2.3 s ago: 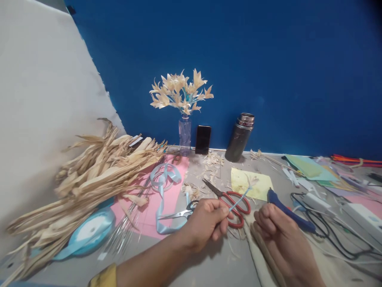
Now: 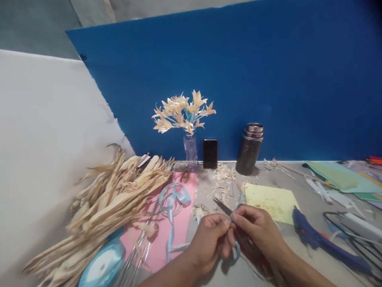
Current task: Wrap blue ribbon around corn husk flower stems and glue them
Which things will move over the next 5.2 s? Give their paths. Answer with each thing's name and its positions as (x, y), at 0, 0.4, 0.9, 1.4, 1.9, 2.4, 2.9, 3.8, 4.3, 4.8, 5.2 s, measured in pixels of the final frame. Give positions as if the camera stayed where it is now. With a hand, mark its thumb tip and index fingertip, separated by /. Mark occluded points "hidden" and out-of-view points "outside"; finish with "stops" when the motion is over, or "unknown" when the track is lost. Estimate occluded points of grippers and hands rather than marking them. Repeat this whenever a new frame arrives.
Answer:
corn husk flower with blue ribbon-wrapped stem: (236, 207) (238, 210) (240, 210) (241, 210) (242, 207) (243, 208) (232, 201) (239, 201) (242, 200) (261, 181) (265, 196)
blue hot glue gun: (321, 241) (321, 241) (321, 241) (321, 241) (321, 241) (321, 241) (321, 241) (324, 226) (316, 233) (311, 245) (305, 258)
left hand: (232, 219)/(233, 231) (239, 227)/(233, 233) (239, 229)/(235, 234) (236, 227)/(232, 232) (236, 229)/(231, 230) (234, 228)/(232, 230) (226, 217)/(221, 223) (238, 214)/(232, 217) (233, 215)/(231, 219) (253, 194)/(250, 197) (252, 213)/(253, 215)
right hand: (231, 214)/(236, 228) (233, 213)/(243, 226) (232, 217)/(240, 229) (234, 214)/(234, 222) (236, 212)/(235, 220) (235, 213)/(235, 221) (315, 220)/(307, 216) (328, 237)/(317, 220) (328, 246)/(311, 228) unknown

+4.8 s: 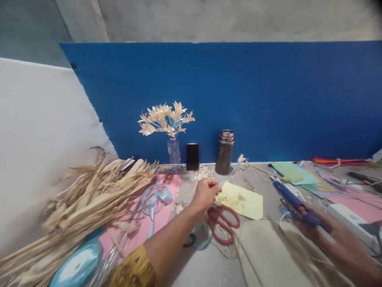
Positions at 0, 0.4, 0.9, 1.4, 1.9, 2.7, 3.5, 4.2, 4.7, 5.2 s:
corn husk flower with blue ribbon-wrapped stem: (229, 175) (231, 187) (230, 189) (230, 188) (230, 188) (229, 190) (240, 196) (240, 201) (228, 191) (214, 180)
blue hot glue gun: (258, 219) (250, 224) (245, 222) (248, 224) (247, 224) (246, 227) (263, 214) stops
left hand: (223, 187)/(221, 189) (221, 202)/(221, 203) (220, 203)/(222, 204) (222, 204)/(223, 204) (223, 203)/(223, 205) (223, 203)/(223, 206) (233, 209)/(228, 214) (232, 210)/(234, 216) unknown

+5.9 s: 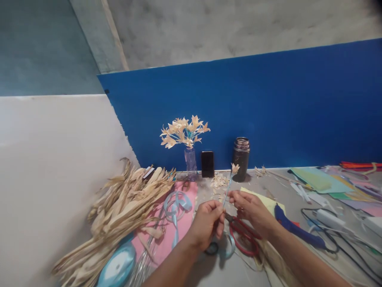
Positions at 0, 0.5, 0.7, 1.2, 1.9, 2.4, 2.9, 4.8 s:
corn husk flower with blue ribbon-wrapped stem: (228, 190) (231, 197) (233, 199) (232, 199) (201, 181) (195, 178) (202, 182) (203, 184)
left hand: (227, 205)/(223, 216) (231, 212)/(226, 220) (232, 214)/(227, 222) (227, 211)/(224, 220) (204, 193)/(203, 202) (200, 192)/(199, 200) (204, 194)/(203, 204) (206, 195)/(204, 203)
right hand: (233, 193)/(232, 203) (226, 200)/(235, 212) (226, 201)/(237, 214) (230, 198)/(233, 205) (273, 171)/(275, 190) (290, 171)/(291, 179) unknown

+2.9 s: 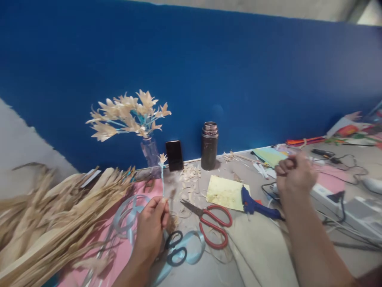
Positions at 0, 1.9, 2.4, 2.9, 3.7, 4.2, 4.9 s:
corn husk flower with blue ribbon-wrapped stem: (163, 182) (165, 184) (155, 182) (165, 185) (194, 199) (195, 200) (195, 209)
left hand: (166, 197)/(166, 209) (169, 198)/(168, 208) (161, 196)/(159, 206) (169, 200)/(168, 209) (187, 215)/(185, 223) (184, 216)/(183, 217) (185, 221)/(189, 227)

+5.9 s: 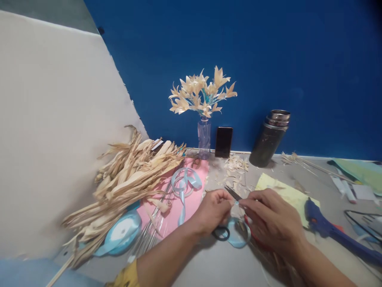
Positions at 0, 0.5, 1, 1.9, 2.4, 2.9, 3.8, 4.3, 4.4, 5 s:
corn husk flower with blue ribbon-wrapped stem: (246, 201) (243, 184) (247, 185) (245, 209) (249, 206) (241, 207) (249, 207) (255, 195) (260, 199) (251, 196)
left hand: (237, 205)/(232, 205) (235, 200)/(227, 199) (235, 201)/(234, 195) (239, 215)/(244, 223) (239, 211)/(242, 207) (233, 208)/(235, 211) (240, 214)/(237, 219) (241, 212)/(228, 214) (243, 217)/(230, 216) (230, 202)/(231, 212)
right hand: (249, 206)/(240, 206) (256, 199)/(249, 201) (252, 204)/(242, 207) (246, 203)/(248, 212) (252, 197)/(251, 204) (245, 203)/(244, 210) (252, 199)/(248, 200) (248, 203)/(239, 185) (247, 204)/(238, 200) (238, 203)/(240, 215)

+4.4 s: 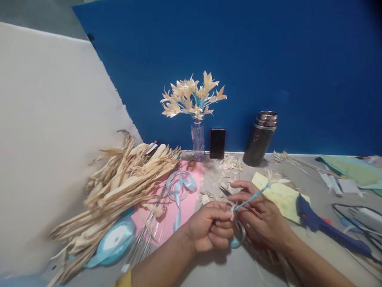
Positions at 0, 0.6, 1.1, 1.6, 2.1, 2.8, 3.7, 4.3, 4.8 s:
corn husk flower with blue ribbon-wrapped stem: (251, 199) (243, 196) (238, 194) (238, 204) (237, 185) (243, 197) (242, 193) (245, 194) (247, 193)
left hand: (235, 216)/(223, 217) (223, 203)/(224, 213) (221, 204)/(221, 211) (228, 210)/(225, 215) (226, 204)/(217, 204) (227, 211)/(229, 224) (226, 205)/(230, 212) (233, 205)/(227, 212) (234, 207)/(230, 215)
right hand: (240, 204)/(231, 200) (230, 204)/(233, 215) (239, 200)/(232, 200) (239, 207)/(232, 212) (237, 209)/(233, 204) (230, 203)/(235, 216) (231, 201)/(233, 211) (231, 202)/(230, 200) (234, 202)/(232, 208)

